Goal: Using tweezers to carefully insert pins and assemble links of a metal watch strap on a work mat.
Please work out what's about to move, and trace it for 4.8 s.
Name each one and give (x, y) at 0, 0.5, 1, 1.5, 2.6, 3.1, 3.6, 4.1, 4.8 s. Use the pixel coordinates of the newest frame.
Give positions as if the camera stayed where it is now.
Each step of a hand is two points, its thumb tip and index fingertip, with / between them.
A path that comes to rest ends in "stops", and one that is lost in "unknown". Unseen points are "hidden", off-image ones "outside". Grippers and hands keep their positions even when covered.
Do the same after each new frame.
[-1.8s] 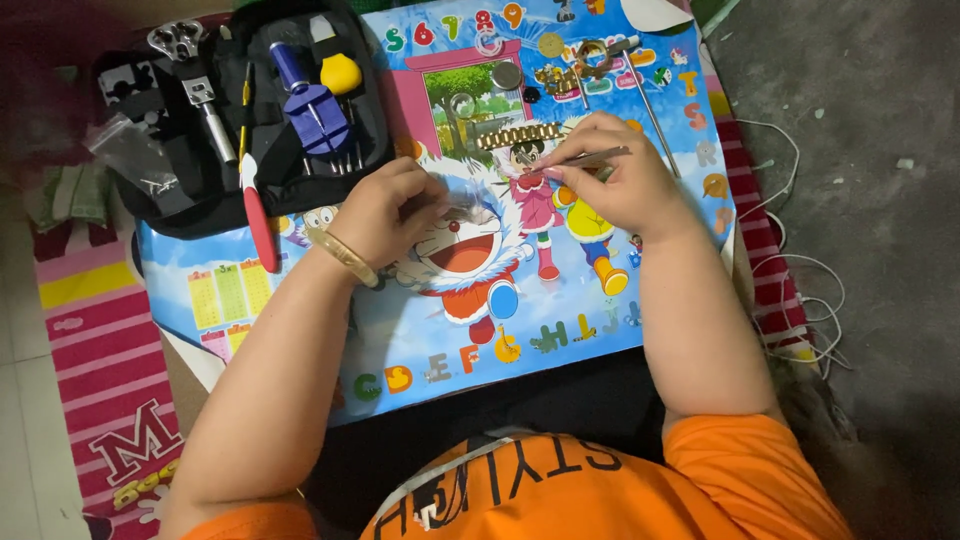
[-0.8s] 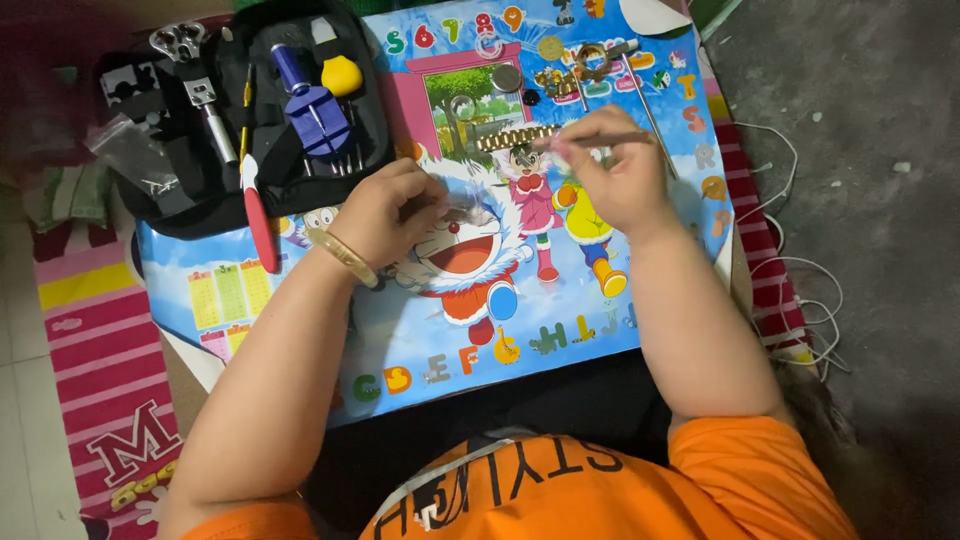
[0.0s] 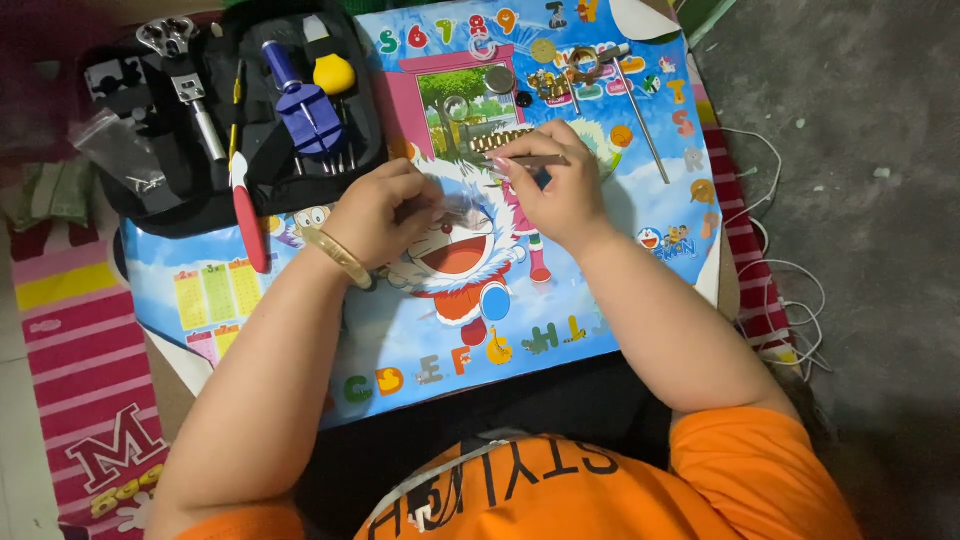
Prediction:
metal tweezers: (526, 160) (527, 164) (559, 166) (552, 171) (538, 155) (534, 160) (530, 168) stops
right hand: (503, 157)/(496, 157) (503, 163)/(498, 158) (533, 176)/(525, 166) (527, 179)/(522, 174) (507, 155)/(507, 155) (506, 162)/(501, 161) stops

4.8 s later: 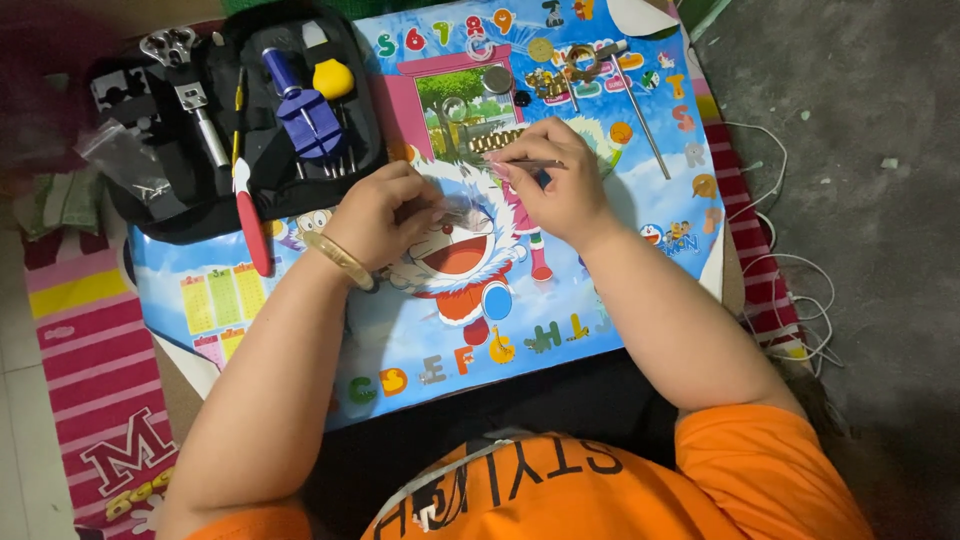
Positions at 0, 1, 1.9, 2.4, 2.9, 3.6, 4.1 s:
metal tweezers: (521, 164) (550, 164) (513, 172) (504, 180) (501, 181) (510, 173) (535, 175)
right hand: (498, 165)/(495, 166) (515, 171)/(512, 166) (488, 171)/(485, 172) (483, 178)/(476, 175) (482, 183)/(475, 177) (489, 173)/(482, 171) (507, 182)/(510, 180)

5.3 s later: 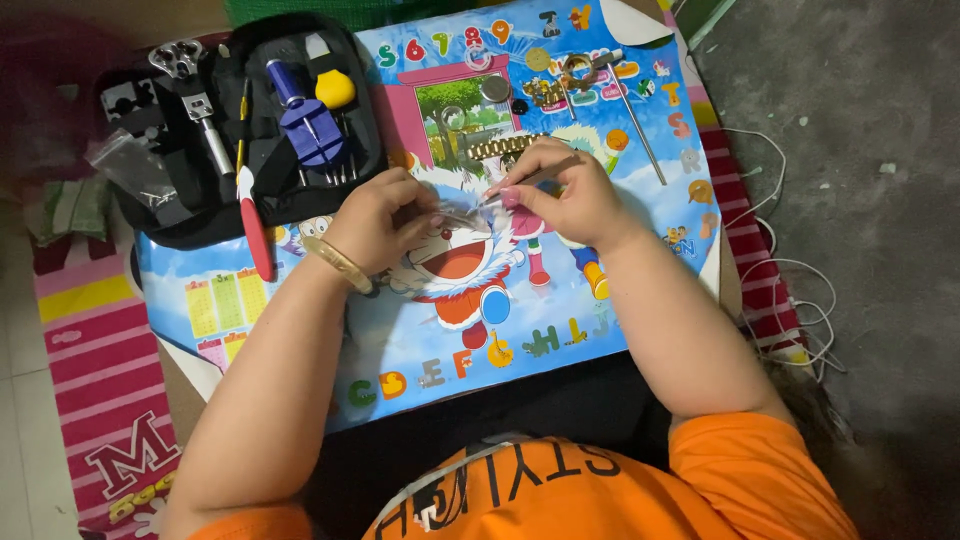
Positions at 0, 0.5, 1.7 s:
metal tweezers: (531, 180) (529, 180) (645, 100)
right hand: (504, 189)/(506, 189) (505, 185)/(505, 185) (620, 102)/(635, 94)

